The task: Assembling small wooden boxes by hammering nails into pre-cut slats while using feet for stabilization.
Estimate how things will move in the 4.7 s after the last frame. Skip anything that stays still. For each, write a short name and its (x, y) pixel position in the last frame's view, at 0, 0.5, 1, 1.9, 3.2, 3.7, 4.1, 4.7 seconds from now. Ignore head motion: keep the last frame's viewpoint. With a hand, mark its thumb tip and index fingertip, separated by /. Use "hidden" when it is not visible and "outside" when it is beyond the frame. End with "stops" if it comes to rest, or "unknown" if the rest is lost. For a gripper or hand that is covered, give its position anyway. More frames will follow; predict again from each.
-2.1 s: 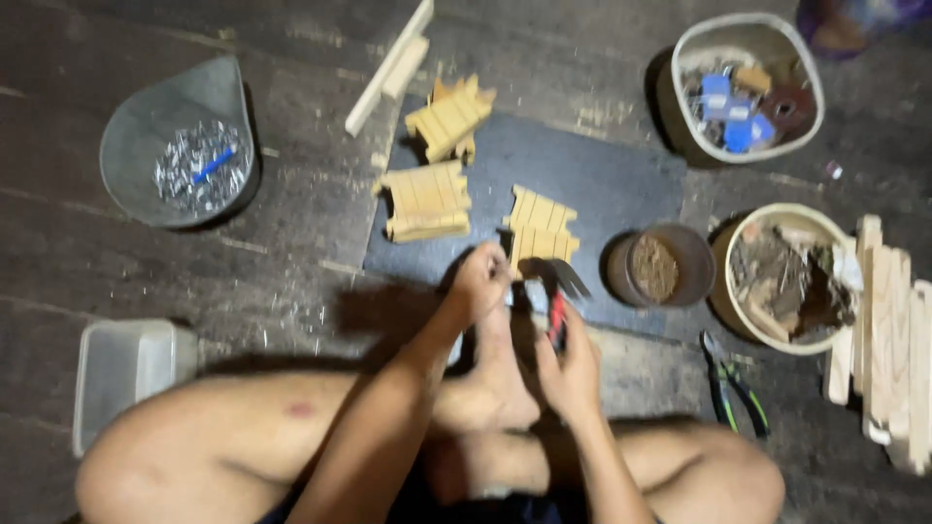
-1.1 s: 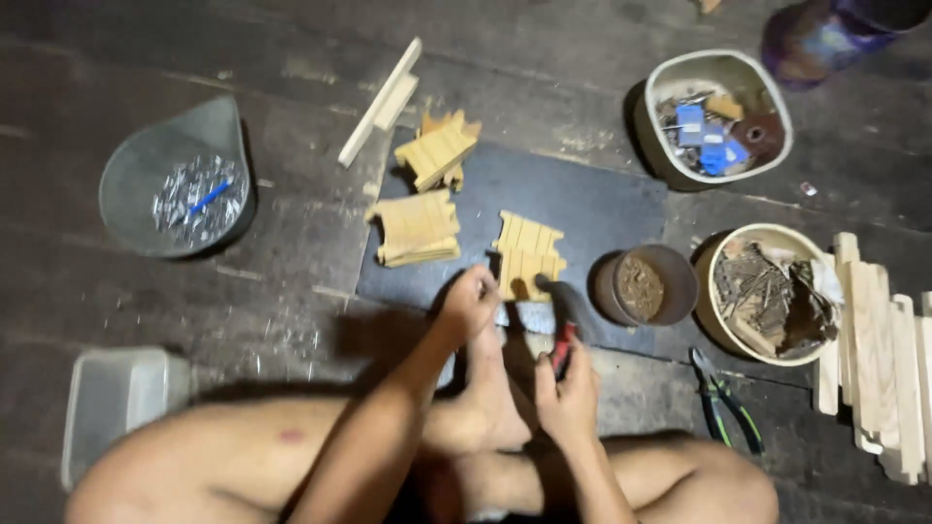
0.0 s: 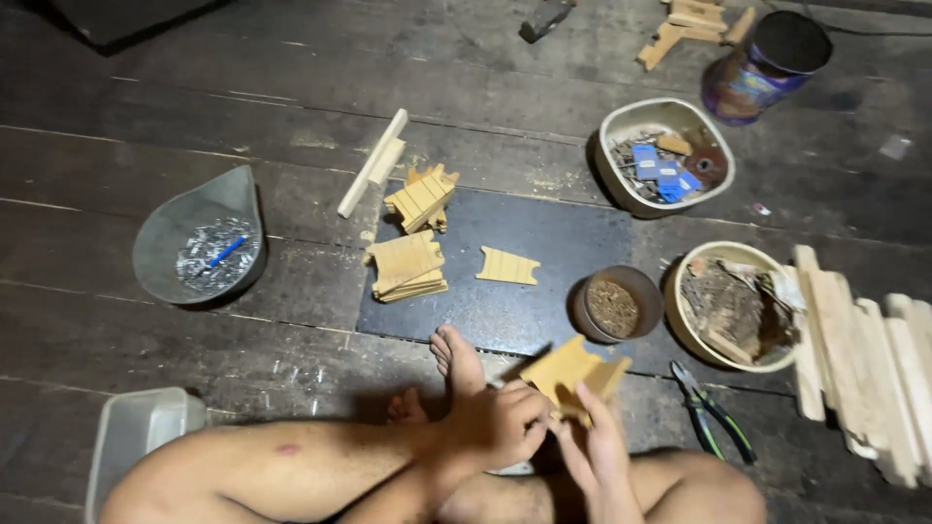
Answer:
claw hammer with red and black handle: (547, 394) (549, 419) stops
partly assembled wooden box: (572, 378) (621, 433) (603, 404) (498, 306) (499, 308) (500, 306) (500, 310) (513, 308)
grooved wooden panel: (508, 266) (513, 282) (538, 335) (495, 293) (494, 300) (494, 298) (495, 303) (508, 298)
left hand: (540, 416)/(543, 409) (494, 298)/(508, 265) (526, 330)/(555, 311) (479, 324)/(470, 288) (471, 327)/(464, 310) (468, 320)/(467, 317) (474, 325)/(468, 311) (502, 324)/(510, 276)
right hand: (584, 394)/(584, 376) (641, 464)/(640, 420) (623, 443)/(633, 399) (507, 324)/(513, 283) (521, 328)/(527, 319) (521, 328)/(530, 320) stops

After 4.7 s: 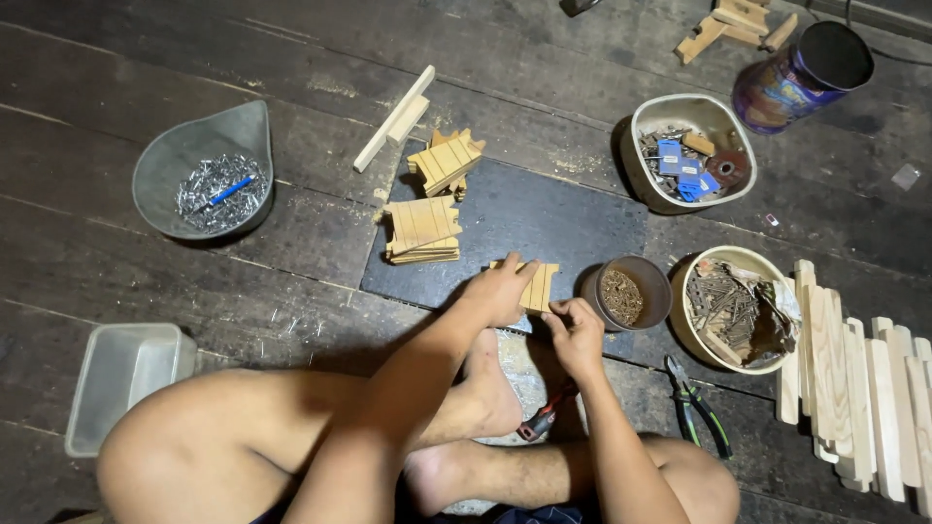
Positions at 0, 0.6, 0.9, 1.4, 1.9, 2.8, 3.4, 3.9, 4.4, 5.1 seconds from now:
claw hammer with red and black handle: (549, 409) (549, 409) (549, 409) (549, 409) (549, 409) (549, 409) (549, 409) (568, 403) (594, 405) (575, 327)
right hand: (541, 316)/(553, 315) (543, 320)/(554, 317) (627, 291)/(628, 282) (612, 301)/(621, 294) (633, 287)/(628, 275) (539, 313)/(543, 309) (539, 318)/(546, 313) (557, 409)/(599, 396) (598, 403)/(597, 387) (563, 354)/(575, 349)

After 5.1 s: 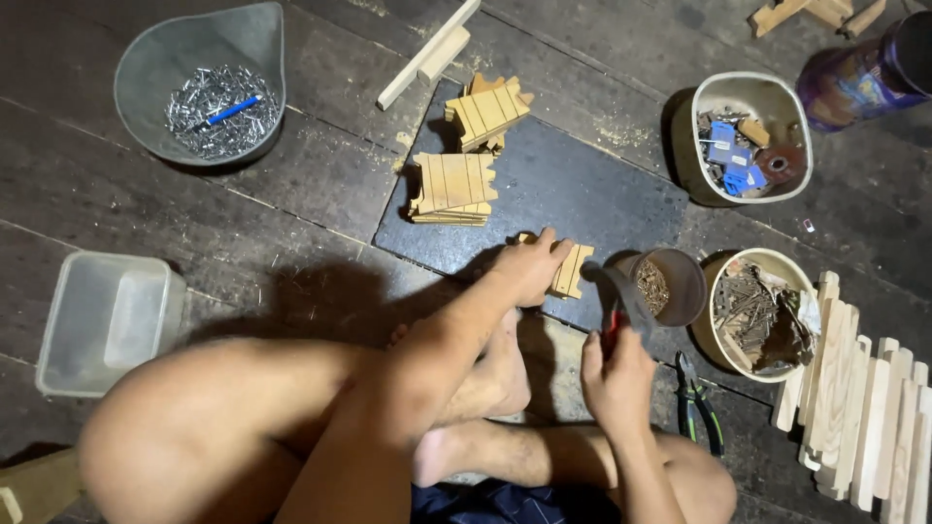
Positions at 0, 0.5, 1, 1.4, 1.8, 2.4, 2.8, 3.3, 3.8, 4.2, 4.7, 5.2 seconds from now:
claw hammer with red and black handle: (615, 317) (616, 325) (604, 329) (599, 319) (588, 320) (598, 381) (572, 396) stops
left hand: (531, 294)/(564, 243) (530, 289)/(565, 243) (532, 286)/(567, 241) (532, 291)/(568, 243) (535, 294)/(566, 250) (513, 277)/(567, 242) (537, 290)/(548, 261) (529, 295)/(539, 271) (524, 294)/(544, 269) (527, 299)/(525, 269) (529, 302)/(535, 271) (533, 297)/(539, 281)
right hand: (590, 340)/(603, 336) (591, 344)/(603, 340) (583, 349)/(595, 338) (586, 346)/(598, 338) (583, 356)/(596, 325) (593, 396)/(603, 387) (659, 297)/(655, 290) (654, 289)/(653, 280) (665, 304)/(661, 291) (662, 309)/(664, 289) (665, 313)/(671, 293) (650, 315)/(654, 287)

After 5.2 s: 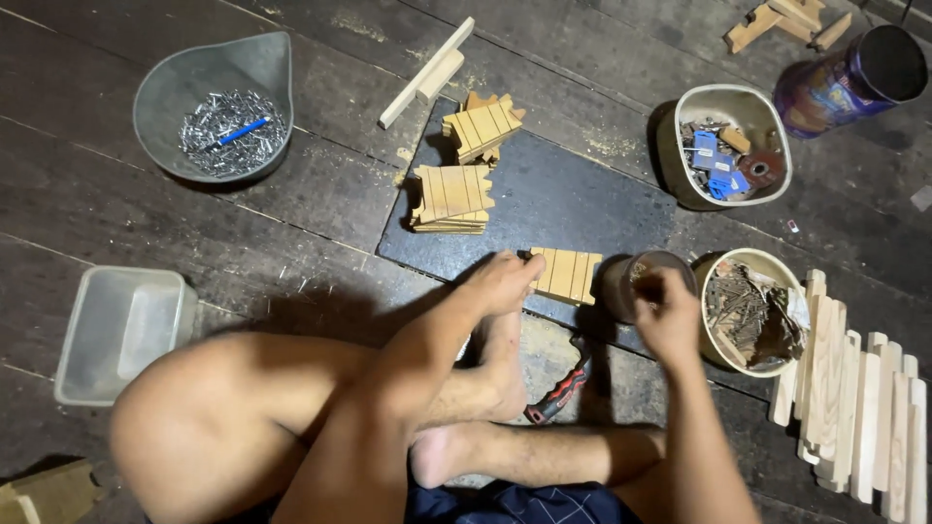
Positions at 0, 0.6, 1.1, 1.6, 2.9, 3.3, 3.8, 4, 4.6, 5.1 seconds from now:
claw hammer with red and black handle: (562, 386) (562, 386) (562, 386) (565, 369) (562, 298) (570, 304) (564, 300) (566, 295) (569, 372) (592, 383)
partly assembled wooden box: (564, 279) (558, 263) (563, 262) (559, 268) (557, 261) (555, 261) (561, 259) (561, 254) (561, 263) (558, 263)
grooved wooden panel: (565, 272) (560, 256) (565, 256) (562, 260) (560, 255) (557, 255) (562, 252) (564, 247) (559, 253) hidden
grooved wooden panel: (453, 191) (453, 191) (453, 191) (453, 191) (453, 191) (453, 191) (453, 191) (453, 191) (453, 191) (475, 182)
left hand: (526, 290)/(532, 273) (521, 294)/(533, 273) (522, 296)/(527, 272) (527, 279)/(531, 252) (530, 274)/(523, 267) (522, 275)/(521, 265) (524, 270)/(518, 263) (522, 269)/(517, 261) (534, 288)/(555, 217) (481, 235)/(491, 168)
right hand: (638, 303)/(641, 276) (555, 288)/(570, 277) (544, 294)/(551, 284) (555, 365)/(583, 366) (560, 338)/(568, 315) (560, 341)/(569, 317) (564, 341)/(572, 320) (565, 342)/(572, 322) (574, 360)/(606, 332) (562, 307)/(578, 255)

